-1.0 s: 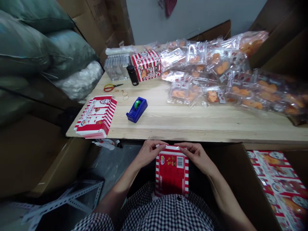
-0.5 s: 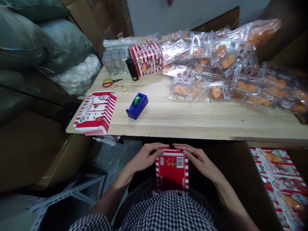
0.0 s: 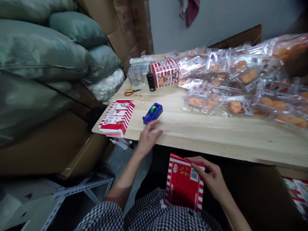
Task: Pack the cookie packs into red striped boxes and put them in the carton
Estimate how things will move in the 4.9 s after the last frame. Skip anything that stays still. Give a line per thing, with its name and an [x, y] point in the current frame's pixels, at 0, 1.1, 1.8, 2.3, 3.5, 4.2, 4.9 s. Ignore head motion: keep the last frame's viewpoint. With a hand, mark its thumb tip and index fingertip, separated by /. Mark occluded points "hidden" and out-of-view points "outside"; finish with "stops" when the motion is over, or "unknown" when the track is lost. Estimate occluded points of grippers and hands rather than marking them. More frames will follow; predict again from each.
red striped box: [185, 184] [196, 190] [196, 189] [188, 178] [187, 170] [200, 159] [197, 171]
left hand: [163, 133]/[162, 124] [187, 182]/[197, 170] [190, 179]/[198, 168] [182, 155]/[185, 152] [144, 121]/[144, 124] [197, 151]/[175, 126] [192, 152]/[177, 130]
right hand: [192, 163]/[188, 160] [212, 177]/[203, 166] [210, 175]/[201, 164] [199, 164]/[192, 159] [209, 154]/[206, 147] [209, 169]/[207, 162] [212, 165]/[210, 161]

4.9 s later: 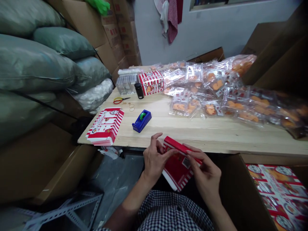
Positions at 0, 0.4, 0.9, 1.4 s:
red striped box: [179, 164] [176, 162] [186, 132] [182, 128]
clear cookie pack: [180, 104] [180, 104] [181, 100] [168, 92]
left hand: [175, 149]/[162, 132] [174, 145]/[170, 128] [189, 111]/[182, 98] [162, 96]/[165, 97]
right hand: [190, 157]/[188, 154] [195, 140]/[194, 139] [208, 132]/[208, 131] [198, 125]/[201, 120]

